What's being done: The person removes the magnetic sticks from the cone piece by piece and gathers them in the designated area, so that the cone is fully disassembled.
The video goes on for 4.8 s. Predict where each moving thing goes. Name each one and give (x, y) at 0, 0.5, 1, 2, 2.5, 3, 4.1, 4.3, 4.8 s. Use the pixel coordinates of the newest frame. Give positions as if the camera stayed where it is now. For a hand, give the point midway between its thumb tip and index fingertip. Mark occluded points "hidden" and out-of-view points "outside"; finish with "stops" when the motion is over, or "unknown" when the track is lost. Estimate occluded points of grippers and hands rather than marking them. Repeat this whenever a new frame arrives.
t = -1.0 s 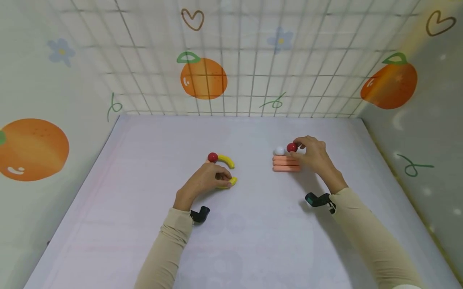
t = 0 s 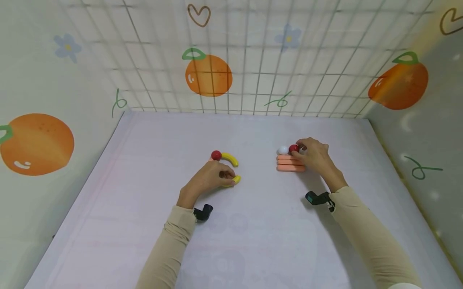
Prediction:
yellow curved magnetic stick: (232, 183) (230, 183) (231, 183) (238, 180) (238, 180) (238, 180) (259, 174) (265, 173) (277, 173)
green magnetic ball: hidden (215, 181) (215, 179) (224, 178) stops
left hand: (234, 182) (221, 171) (213, 179) (221, 179) stops
right hand: (293, 149) (290, 152) (282, 158) (248, 173) (239, 178) (236, 182) (258, 176) (263, 175) (275, 174)

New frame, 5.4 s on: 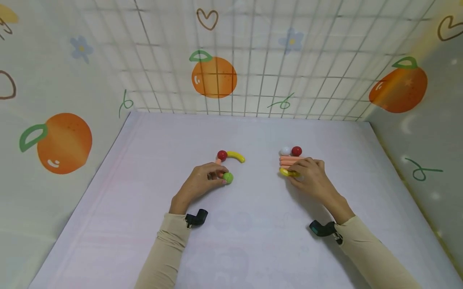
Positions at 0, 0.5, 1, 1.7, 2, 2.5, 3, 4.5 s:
green magnetic ball: (228, 177) (227, 177) (231, 175) (231, 177) (231, 176) (231, 176) (231, 175) (287, 151)
right hand: (288, 175) (290, 175) (290, 174) (256, 174) (241, 172) (231, 174) (230, 177) (285, 154)

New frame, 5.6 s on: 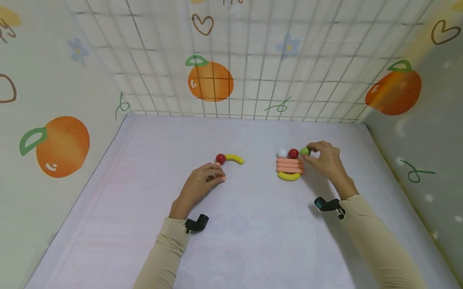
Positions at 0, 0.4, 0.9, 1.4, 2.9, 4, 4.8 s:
pink curved magnetic stick: (218, 165) (218, 167) (219, 171) (228, 180) (233, 183) (267, 182) (286, 183)
red magnetic ball: (221, 159) (221, 159) (222, 162) (224, 164) (227, 170) stops
left hand: (223, 178) (223, 179) (229, 182) (222, 165) (226, 170) stops
right hand: (303, 152) (303, 154) (299, 153) (261, 168) (234, 183) (269, 183) (285, 183)

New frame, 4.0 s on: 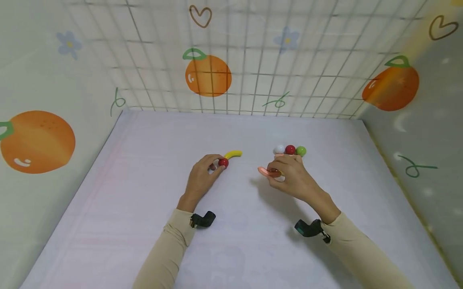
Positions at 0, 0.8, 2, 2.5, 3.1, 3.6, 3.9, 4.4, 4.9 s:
pink curved magnetic stick: (266, 173) (285, 175) (285, 177) (287, 181) stops
red magnetic ball: (224, 162) (223, 162) (226, 165) (231, 181) (235, 183) (240, 178) (240, 177) (244, 178) (267, 158)
yellow curved magnetic stick: (233, 153) (233, 153) (237, 157) (225, 170) (223, 174) (226, 175) stops
left hand: (222, 163) (222, 163) (224, 164) (225, 168) (225, 174) stops
right hand: (268, 176) (284, 176) (278, 177) (245, 174) (234, 183) (240, 180) (240, 178) (242, 179) (265, 160)

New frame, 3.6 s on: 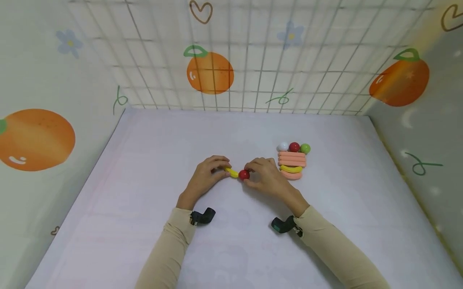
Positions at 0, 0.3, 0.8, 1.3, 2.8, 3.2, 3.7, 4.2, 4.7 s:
red magnetic ball: (244, 174) (244, 173) (248, 174) (271, 153) (274, 146) stops
yellow curved magnetic stick: (230, 171) (230, 171) (233, 172) (232, 171) (231, 171) (230, 171) (239, 168) (260, 166) (278, 169)
left hand: (229, 171) (229, 171) (229, 171) (230, 171) (228, 168) (227, 168) (232, 165) (254, 163) (272, 167)
right hand: (244, 176) (244, 174) (246, 175) (269, 155) (241, 168) (235, 174) (244, 171) (266, 172) (283, 174)

